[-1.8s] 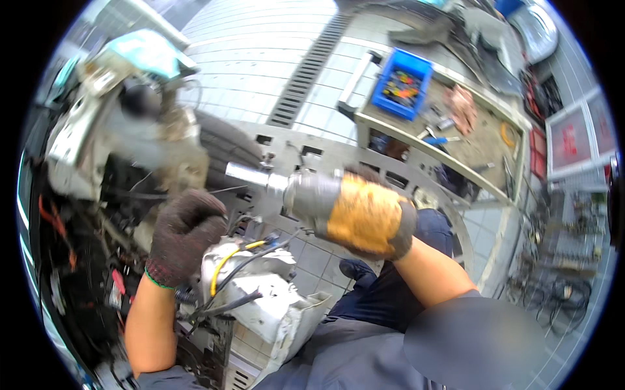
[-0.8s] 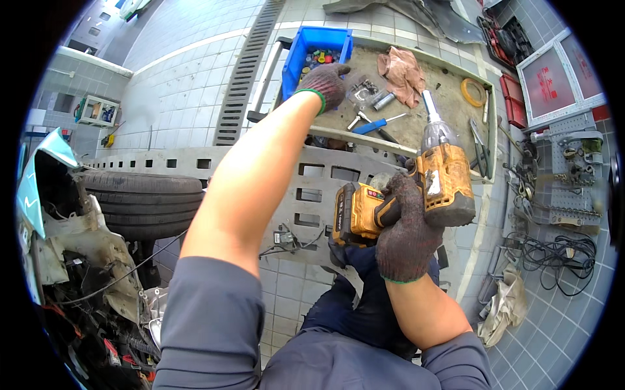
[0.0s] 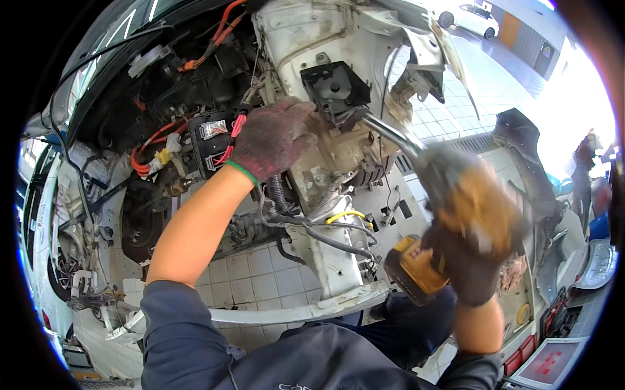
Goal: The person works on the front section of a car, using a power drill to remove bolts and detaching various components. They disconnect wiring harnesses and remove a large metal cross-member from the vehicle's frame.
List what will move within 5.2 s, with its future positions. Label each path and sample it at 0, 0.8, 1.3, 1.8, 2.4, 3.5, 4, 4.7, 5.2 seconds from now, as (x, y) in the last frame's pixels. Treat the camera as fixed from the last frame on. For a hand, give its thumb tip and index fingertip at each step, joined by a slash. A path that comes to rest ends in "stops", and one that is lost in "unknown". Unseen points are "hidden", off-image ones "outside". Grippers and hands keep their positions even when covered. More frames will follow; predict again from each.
yellow cordless impact wrench: (459, 210) (335, 63) (331, 64) (334, 71) (345, 70) (475, 242) (447, 259) (423, 288) (452, 282)
black plastic mounting bracket: (335, 93) (335, 93) (335, 93) (335, 93) (335, 93) (335, 93) (335, 93) (335, 93) (332, 114)
left hand: (311, 139)/(311, 107) (312, 142)/(312, 126) (313, 72)/(307, 61) (327, 68)/(332, 57) (327, 69)/(329, 60) (323, 71)/(321, 63) (364, 156)/(366, 150) (497, 254)/(500, 250) (503, 243)/(513, 235)
right hand: (432, 237)/(443, 204) (311, 41)/(322, 45) (304, 51)/(317, 44) (311, 48)/(315, 49) (316, 44)/(323, 44) (466, 237)/(465, 225) (450, 253)/(451, 253) (439, 277)/(453, 287) (480, 266)/(475, 265)

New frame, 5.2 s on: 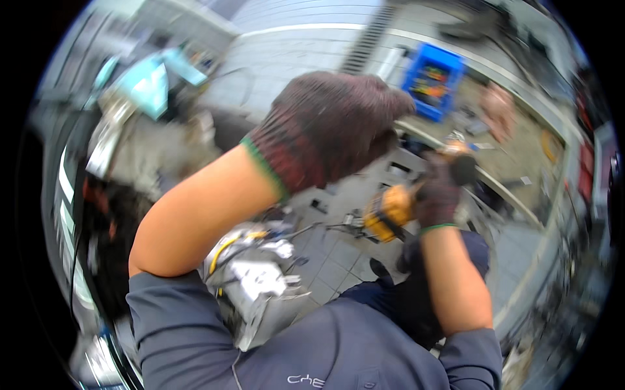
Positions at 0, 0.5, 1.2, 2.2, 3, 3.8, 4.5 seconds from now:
yellow cordless impact wrench: (425, 190) (504, 122) (498, 146) (494, 153) stops
black plastic mounting bracket: (169, 191) (182, 201) (154, 224) (486, 60) hidden hidden hidden
thick black wiring harness: (210, 273) (210, 273) (210, 273) (210, 273) (210, 273) (228, 269) (237, 236)
left hand: (382, 136)/(391, 109) (185, 242)/(172, 223) (136, 267)/(130, 258) (220, 269)/(220, 232) (190, 299)/(179, 284) (211, 248)/(208, 230) (232, 212)/(239, 197)
right hand: (430, 155)/(428, 157) (537, 129)/(526, 124) (492, 99)/(483, 97) (500, 93)/(490, 68) (357, 190)/(372, 173) (321, 224)/(336, 202) (310, 222)/(324, 199)

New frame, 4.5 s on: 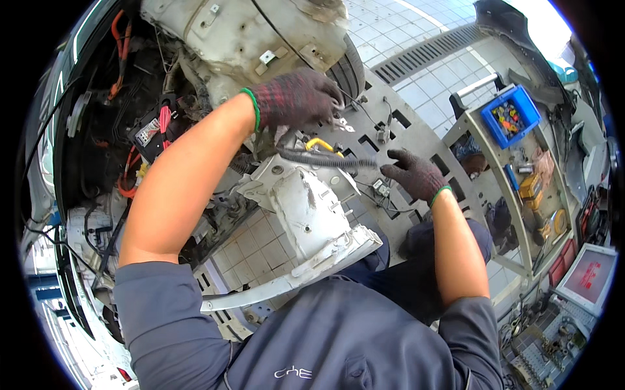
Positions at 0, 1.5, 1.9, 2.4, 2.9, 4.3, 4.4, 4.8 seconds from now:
thick black wiring harness: (288, 148) (248, 156) (188, 124) (172, 111) (174, 77) (156, 37) outside hidden
black fuse box with red wires: (156, 135) (156, 135) (152, 146) (135, 145) (140, 139) (89, 51) (83, 43) (95, 40)
left hand: (322, 117)/(331, 106) (269, 170)/(273, 158) (215, 184)/(219, 183) (164, 160)/(178, 165) (179, 97)/(209, 113) (85, 154)/(103, 92) (164, 57)/(208, 8) unknown
right hand: (383, 170)/(394, 155) (292, 178)/(263, 142) (261, 96)/(247, 80) (295, 54)/(285, 42) (293, 130)/(304, 51) unknown

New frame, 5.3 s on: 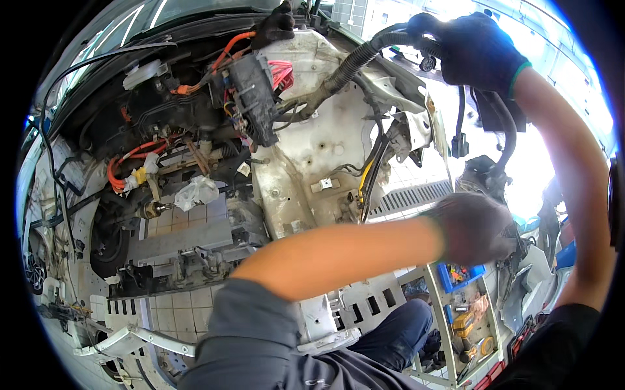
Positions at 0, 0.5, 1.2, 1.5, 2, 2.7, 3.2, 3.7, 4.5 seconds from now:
thick black wiring harness: (400, 39) (377, 37) (369, 57) (365, 71) (306, 90) stops
black fuse box with red wires: (252, 97) (270, 48) (287, 65) (295, 68) (286, 83) (287, 60) (288, 43) (344, 80) (307, 84)
left hand: (501, 246)/(497, 218) (310, 82)/(292, 43) (296, 44)/(311, 20) (305, 64)/(307, 38) (292, 200)/(290, 173) (286, 74)/(288, 70) (264, 231)/(262, 212) (269, 243)/(265, 225) (266, 241)/(261, 227)
right hand: (449, 53)/(414, 28) (431, 28)/(411, 18) (441, 84)/(432, 63) (447, 97)/(438, 70) (301, 151)/(311, 123) (318, 62)/(326, 56) (299, 78)/(301, 63) (343, 123)/(351, 103) (275, 137)/(286, 103)

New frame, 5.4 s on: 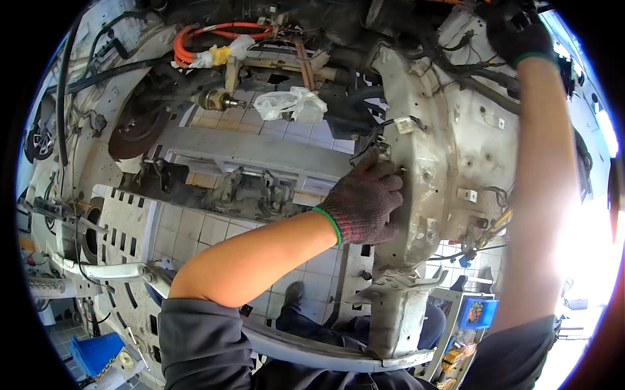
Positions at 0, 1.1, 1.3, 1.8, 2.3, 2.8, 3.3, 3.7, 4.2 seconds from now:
thick black wiring harness: (488, 88) (488, 88) (488, 88) (479, 75) (478, 79) (477, 84) (552, 155) (558, 169) (529, 194)
black fuse box with red wires: (557, 73) (535, 92) (532, 88) hidden hidden hidden (505, 71) (518, 70) (504, 53)
left hand: (388, 229)/(392, 206) (405, 196)/(403, 176) (428, 98)/(417, 93) (458, 51)/(460, 52) (489, 63)/(474, 46) (458, 78)/(455, 62) (486, 106)/(448, 95) (477, 96)/(477, 88) (502, 34)/(496, 23)
right hand: (498, 32)/(498, 24) (495, 112)/(486, 106) (496, 104)/(487, 100) (496, 74)/(499, 58) (518, 42)/(504, 46) (498, 113)/(492, 104) (495, 207)/(525, 209) (534, 208)/(536, 204) (535, 200)/(543, 200)

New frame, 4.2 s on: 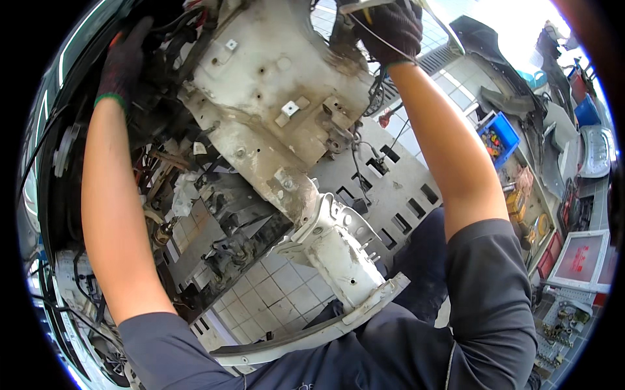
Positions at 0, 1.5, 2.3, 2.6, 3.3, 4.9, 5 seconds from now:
thick black wiring harness: (342, 24) outside outside outside outside outside outside
black fuse box with red wires: (171, 19) (138, 23) (138, 23) (138, 23) (138, 23) (138, 23) hidden
thin black cable with metal latch: (363, 185) (363, 185) (355, 170) (353, 167) (385, 233) stops
left hand: (144, 30)/(145, 22) (343, 146)/(326, 115) (193, 34)/(207, 40) outside outside outside outside
right hand: (357, 17)/(370, 5) (400, 105)/(420, 92) (297, 226)/(313, 138) (357, 159)/(358, 145) (478, 305)/(446, 228) outside outside

